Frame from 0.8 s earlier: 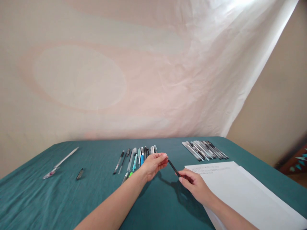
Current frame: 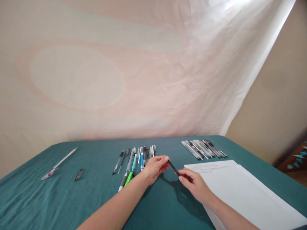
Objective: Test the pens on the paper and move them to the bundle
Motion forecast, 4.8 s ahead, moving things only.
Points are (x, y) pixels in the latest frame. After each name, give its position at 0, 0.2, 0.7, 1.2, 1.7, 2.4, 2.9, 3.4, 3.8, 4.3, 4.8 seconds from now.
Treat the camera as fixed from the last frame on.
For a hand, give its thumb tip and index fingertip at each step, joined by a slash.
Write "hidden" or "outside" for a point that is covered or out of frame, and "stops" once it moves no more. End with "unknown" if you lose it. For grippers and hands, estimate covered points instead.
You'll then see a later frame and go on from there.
black pen: (177, 172) (177, 171) (179, 169) (180, 169) (178, 168) (178, 167) (178, 167) (179, 167) (187, 170) (229, 158) (233, 166)
left hand: (170, 158)/(169, 160) (168, 158)/(168, 159) (170, 160)/(169, 159) (169, 160)/(169, 159) (167, 158)/(167, 157) (166, 157)/(166, 156) (166, 156)/(167, 156) (172, 161)/(173, 161) (176, 162)/(184, 170) (199, 208)/(202, 187) (200, 209)/(203, 190)
right hand: (180, 177)/(175, 174) (181, 175)/(177, 171) (181, 173)/(182, 172) (181, 173)/(182, 173) (181, 172)/(182, 172) (182, 171)/(182, 173) (182, 171)/(182, 176) (182, 172)/(182, 172) (185, 171)/(179, 163) (217, 156)/(216, 155) (219, 165)/(221, 170)

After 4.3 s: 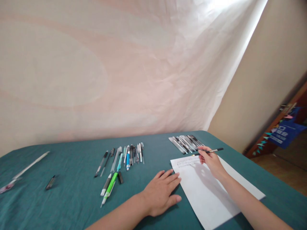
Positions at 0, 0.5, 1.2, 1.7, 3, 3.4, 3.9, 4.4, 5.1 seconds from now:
black pen: (209, 151) (212, 158) (212, 159) (212, 159) (175, 172) (176, 171) (177, 163) (176, 162) (175, 165)
black pen cap: (120, 178) (120, 178) (120, 178) (120, 178) (122, 183) (151, 171) (156, 166) (156, 168) (162, 168)
right hand: (199, 150)/(198, 150) (201, 159)/(202, 163) (202, 159)/(203, 163) (203, 160)/(203, 164) (167, 169)/(162, 168) (170, 167)/(168, 169) (175, 162)/(172, 161) (174, 160)/(172, 162) (170, 164)/(166, 164)

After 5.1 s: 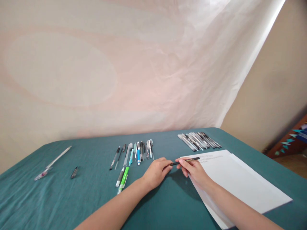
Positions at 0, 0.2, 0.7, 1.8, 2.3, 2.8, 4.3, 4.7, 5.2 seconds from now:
black pen: (185, 161) (186, 161) (186, 162) (197, 145) (217, 141) (212, 140) stops
black pen cap: (172, 164) (173, 164) (173, 164) (188, 142) hidden hidden hidden hidden hidden
thin clear ink refill: hidden hidden hidden (151, 150) (151, 150) (151, 150) (151, 154) (152, 154) (156, 155)
left hand: (172, 167)/(175, 169) (172, 167)/(175, 171) (172, 166)/(174, 171) (166, 160)/(164, 152) (167, 162)/(169, 160) (167, 164)/(170, 163) (174, 187)/(172, 182) stops
right hand: (181, 160)/(176, 160) (180, 160)/(175, 161) (180, 161)/(174, 161) (203, 149)/(201, 149) (225, 144)/(224, 145) (222, 143)/(220, 144) (151, 147)/(152, 146) (153, 149)/(152, 148) (157, 151)/(156, 151)

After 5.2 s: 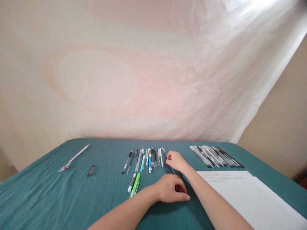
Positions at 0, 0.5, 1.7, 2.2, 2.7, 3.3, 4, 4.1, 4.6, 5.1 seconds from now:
thin clear ink refill: (169, 164) (176, 168) (168, 176) (173, 182) (168, 166) (140, 141) (141, 142) (141, 142) (147, 138) hidden
white pen: (161, 158) (161, 158) (161, 158) (161, 155) (162, 156) (163, 158) (162, 157) (163, 158) (162, 154) (166, 164)
left hand: (190, 201)/(188, 197) (183, 182)/(183, 184) (167, 157)/(170, 164) (175, 163)/(178, 171) (166, 151)/(169, 157) (134, 135)/(137, 137) (137, 135)/(140, 138) (137, 135)/(140, 137) (149, 138)/(152, 139) (167, 155)/(170, 156)
right hand: (169, 160)/(168, 159) (176, 166)/(175, 166) (173, 158)/(175, 158) (163, 162)/(164, 161) (163, 164)/(165, 168) (171, 165)/(167, 166) (170, 165)/(167, 166) (170, 164)/(167, 165) (168, 162)/(165, 162) (177, 155)/(176, 156)

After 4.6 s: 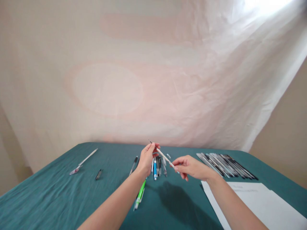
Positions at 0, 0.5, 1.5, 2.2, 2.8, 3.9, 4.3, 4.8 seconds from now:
white pen: (168, 161) (173, 171) (182, 182) stops
small pen tip cone: hidden (185, 169) (182, 156) (181, 162) stops
left hand: (155, 144)/(159, 145) (173, 162)/(176, 163) (184, 175)/(187, 175) (184, 175)/(187, 175) (183, 174)/(186, 176) stops
right hand: (175, 169)/(171, 169) (183, 162)/(182, 163) (184, 157)/(182, 156) (182, 163)/(180, 163) (182, 163)/(178, 165) (182, 162)/(178, 164) stops

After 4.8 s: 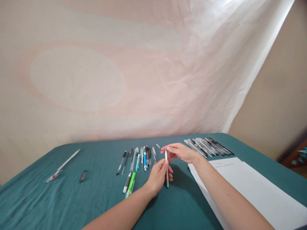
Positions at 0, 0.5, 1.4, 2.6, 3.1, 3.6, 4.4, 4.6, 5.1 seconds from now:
white pen: (167, 169) (167, 169) (167, 170) (166, 167) (170, 172) (221, 154) (238, 163) stops
small pen tip cone: (166, 150) (166, 151) (166, 151) (163, 148) (171, 153) (208, 156) (220, 167) stops
left hand: (169, 161)/(172, 165) (170, 161)/(172, 164) (169, 161)/(172, 163) (165, 158)/(171, 160) (172, 162)/(177, 167) (193, 195)/(199, 185) unknown
right hand: (167, 150)/(163, 152) (167, 152)/(164, 153) (166, 152)/(164, 154) (170, 141)/(167, 145) (174, 168)/(166, 163) (210, 157)/(207, 160) (225, 163)/(228, 168) stops

